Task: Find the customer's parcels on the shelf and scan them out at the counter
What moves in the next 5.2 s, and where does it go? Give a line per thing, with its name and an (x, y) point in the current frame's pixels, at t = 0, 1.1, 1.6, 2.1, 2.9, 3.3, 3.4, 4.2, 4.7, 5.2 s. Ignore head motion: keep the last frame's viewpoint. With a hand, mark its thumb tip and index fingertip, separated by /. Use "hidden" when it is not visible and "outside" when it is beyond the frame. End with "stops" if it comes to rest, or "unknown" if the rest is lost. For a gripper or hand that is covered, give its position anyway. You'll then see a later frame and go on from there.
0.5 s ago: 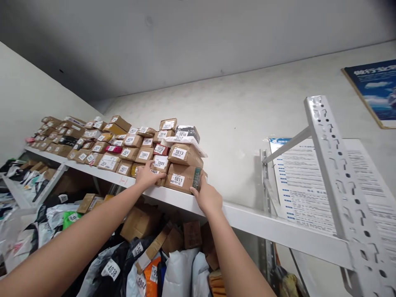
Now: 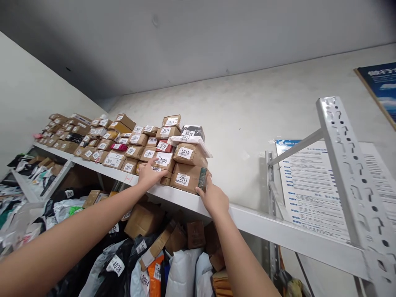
left hand: (165, 170)/(157, 159) (152, 170)/(158, 170) unknown
right hand: (198, 187)/(208, 176) (167, 165)/(166, 152) (163, 156)/(170, 147) (160, 156)/(176, 146) (158, 153)/(176, 148) (158, 152)/(177, 148) (157, 152)/(177, 148) (171, 177)/(168, 155) (169, 172)/(161, 152) (170, 171)/(162, 151)

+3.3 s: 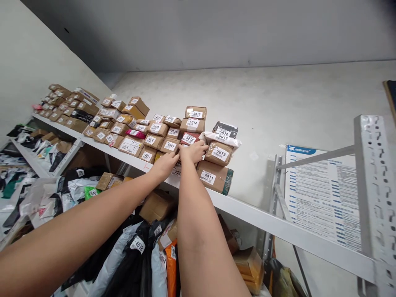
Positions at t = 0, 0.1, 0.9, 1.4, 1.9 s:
left hand: (172, 160)/(176, 160) (170, 160)/(174, 160) (188, 154)/(180, 149) (169, 164)/(175, 157) (163, 156)/(169, 157)
right hand: (180, 145)/(199, 143) (180, 145)/(200, 143) (193, 171)/(191, 150) (191, 167)/(185, 146) (192, 165)/(186, 144)

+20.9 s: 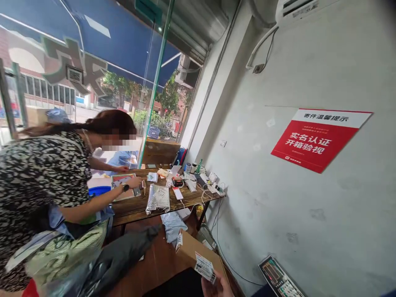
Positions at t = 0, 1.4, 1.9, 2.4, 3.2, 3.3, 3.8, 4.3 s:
flat brown cardboard box: hidden hidden hidden (185, 181) (182, 189) stops
smartphone with charging cable: (178, 194) (182, 188) (188, 191) (215, 177) (209, 185) (207, 186) (206, 189) (201, 183)

